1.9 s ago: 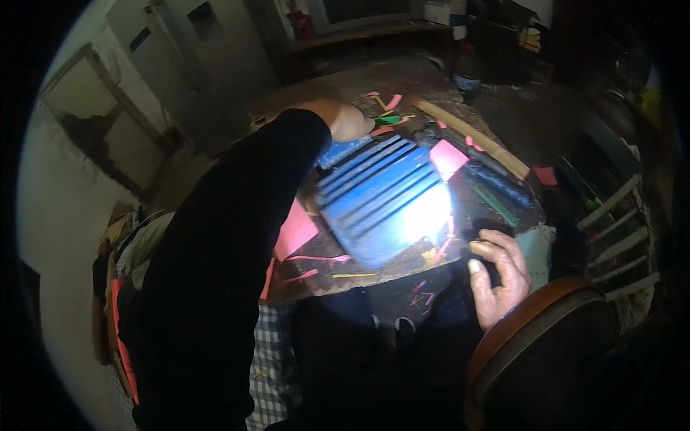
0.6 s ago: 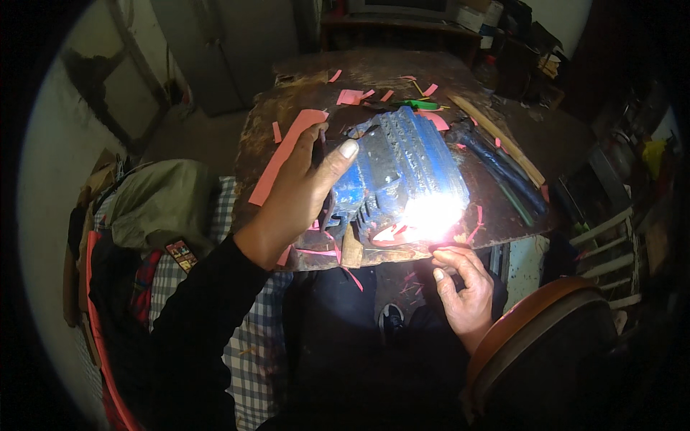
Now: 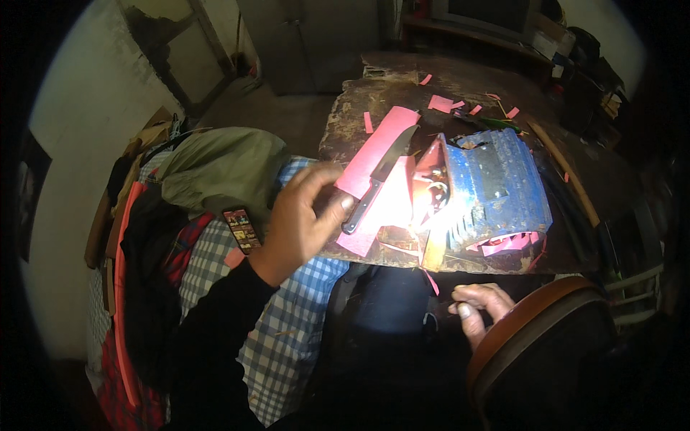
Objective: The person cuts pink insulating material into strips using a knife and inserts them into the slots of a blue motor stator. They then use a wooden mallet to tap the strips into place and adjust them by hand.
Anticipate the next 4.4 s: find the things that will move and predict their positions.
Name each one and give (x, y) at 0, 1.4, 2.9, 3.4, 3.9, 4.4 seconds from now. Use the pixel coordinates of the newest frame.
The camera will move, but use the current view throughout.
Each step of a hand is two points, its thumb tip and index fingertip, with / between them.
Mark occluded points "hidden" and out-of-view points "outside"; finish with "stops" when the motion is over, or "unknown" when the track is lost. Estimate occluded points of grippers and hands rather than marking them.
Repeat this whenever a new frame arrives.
black-handled knife: (378, 179) (337, 177) (409, 285) (406, 280) (390, 299) (383, 327)
left hand: (347, 200)/(338, 175) (355, 275)/(357, 250) (356, 277)/(367, 250) (360, 291)/(367, 241) (362, 303)/(366, 240) (348, 305)/(367, 244)
right hand: (455, 310)/(458, 291) (359, 208)/(376, 195) (427, 304)/(430, 291) (426, 301)/(428, 294) (404, 342)/(415, 327) (420, 358)/(421, 342)

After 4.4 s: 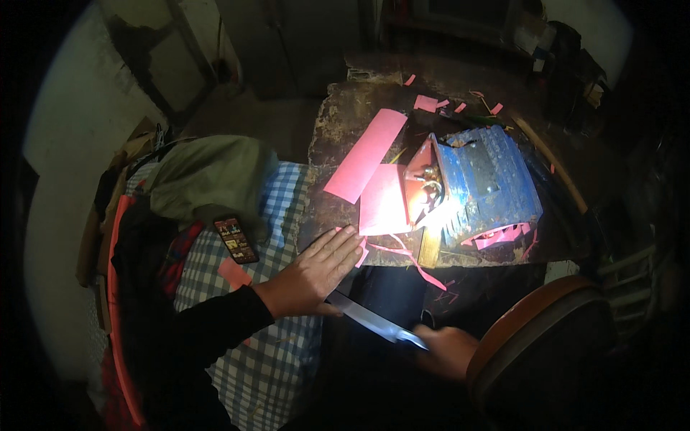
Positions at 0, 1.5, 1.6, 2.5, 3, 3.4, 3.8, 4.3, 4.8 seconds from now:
black-handled knife: (383, 326) (360, 174) stops
pink insulation strip: (362, 252) (452, 289) (454, 289) hidden hidden hidden hidden hidden hidden
left hand: (346, 307)/(361, 246) (449, 300)/(452, 289) (449, 298)/(453, 286) (468, 268)/(474, 248) (463, 269)/(468, 245) (459, 270)/(470, 242) (453, 288)/(461, 261) (445, 261)/(454, 230) (448, 242)/(464, 190)
right hand: (421, 354)/(421, 339) (467, 288)/(470, 284) (473, 286)/(475, 281) (492, 239)/(497, 229) (478, 239)/(480, 229) (481, 256)/(480, 247) (467, 252)/(468, 247) (463, 247)/(465, 246) (462, 244)/(463, 239)

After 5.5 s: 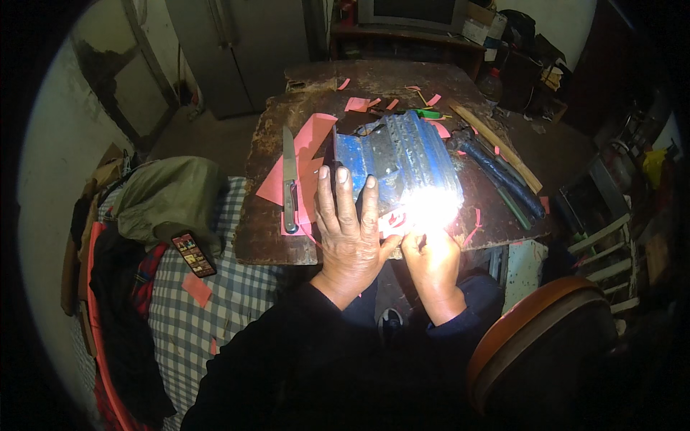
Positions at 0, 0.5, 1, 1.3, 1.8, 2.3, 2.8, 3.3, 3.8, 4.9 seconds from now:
left hand: (399, 230)/(373, 180) (393, 234)/(372, 180) (386, 234)/(372, 182) (384, 236)/(370, 180) (382, 232)/(369, 179) (391, 227)/(370, 175) (397, 233)/(374, 178) (393, 230)/(373, 176) (372, 230)/(368, 181) (364, 228)/(365, 181)
right hand: (411, 232)/(416, 234) (411, 235)/(419, 229) (397, 236)/(398, 229) (400, 237)/(402, 232) (402, 236)/(403, 234) (416, 229)/(422, 221) (412, 227)/(415, 230) (418, 223)/(420, 221) (392, 234)/(396, 227) (383, 233)/(388, 228)

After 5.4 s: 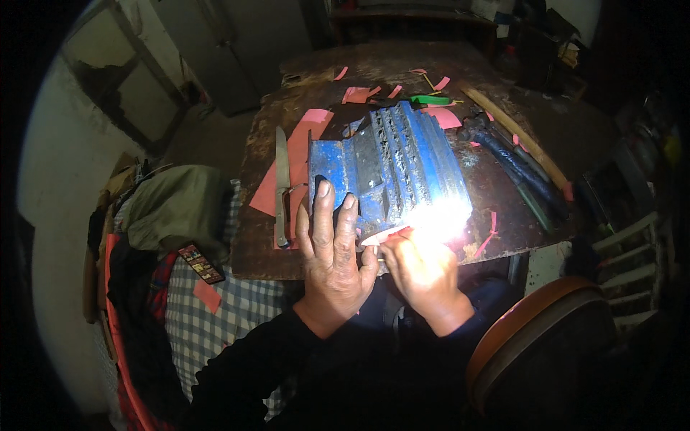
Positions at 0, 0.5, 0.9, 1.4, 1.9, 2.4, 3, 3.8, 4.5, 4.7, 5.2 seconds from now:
left hand: (364, 245)/(350, 196) (365, 243)/(355, 194) (365, 242)/(353, 193) (363, 243)/(356, 194) (373, 244)/(360, 194) (363, 241)/(353, 195) (359, 237)/(351, 189) (374, 241)/(362, 191) (357, 234)/(350, 194) stops
right hand: (389, 248)/(394, 244) (395, 246)/(399, 240) (399, 248)/(397, 240) (404, 251)/(402, 243) (403, 252)/(399, 237) (389, 248)/(389, 240) (392, 249)/(389, 237) (418, 248)/(412, 235) (375, 241)/(380, 239) (374, 243)/(381, 237) (377, 240)/(380, 230)

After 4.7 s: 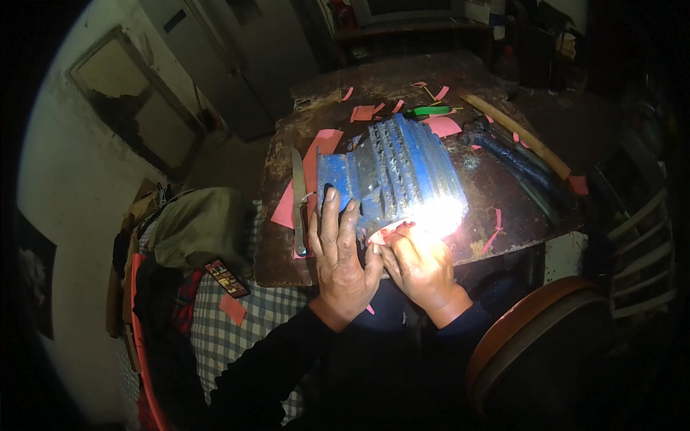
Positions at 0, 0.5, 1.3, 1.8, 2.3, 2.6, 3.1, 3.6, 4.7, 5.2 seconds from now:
blue motor stator: (399, 181) (397, 183) (394, 185) (394, 176) (400, 184) (393, 181) (392, 185) (423, 195) (419, 186) (425, 199)
left hand: (368, 239)/(353, 201) (368, 237)/(354, 200) (392, 280)/(374, 238) (447, 251)/(426, 203) (404, 245)/(399, 195) (346, 142)/(356, 150) (348, 179)/(353, 168) (382, 267)/(369, 201) (378, 252)/(366, 184) (372, 241)/(367, 177)
right hand: (385, 247)/(390, 240) (388, 243)/(389, 234) (443, 313)/(446, 299) (456, 318)/(461, 303) (488, 261)/(492, 242) (448, 172)/(455, 147) (431, 173)/(432, 137) (516, 219)/(492, 180) (461, 139)/(452, 147) (429, 180)/(425, 190)

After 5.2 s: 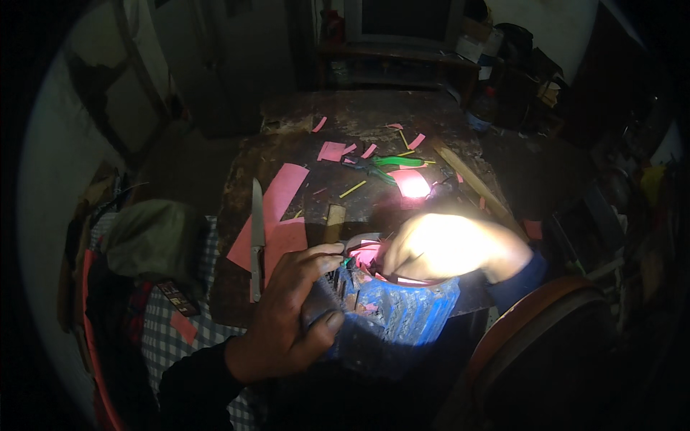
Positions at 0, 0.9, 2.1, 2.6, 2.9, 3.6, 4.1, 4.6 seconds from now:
blue motor stator: (390, 307) (386, 329) (416, 271) (459, 245) (462, 261) (408, 221) (379, 227) (379, 227)
left hand: (333, 320)/(334, 259) (333, 310)/(337, 258) (373, 198)/(384, 182) (402, 253)/(386, 171) (398, 193)/(387, 179) (363, 143)/(378, 175) (369, 211)/(359, 167) (415, 299)/(423, 264)
right hand: (393, 265)/(386, 266) (391, 272)/(364, 250) (440, 250)/(453, 211) (515, 255)/(474, 212) (511, 242)/(456, 225) (462, 217)/(437, 207) (510, 210)/(519, 199) (506, 226)/(513, 221)

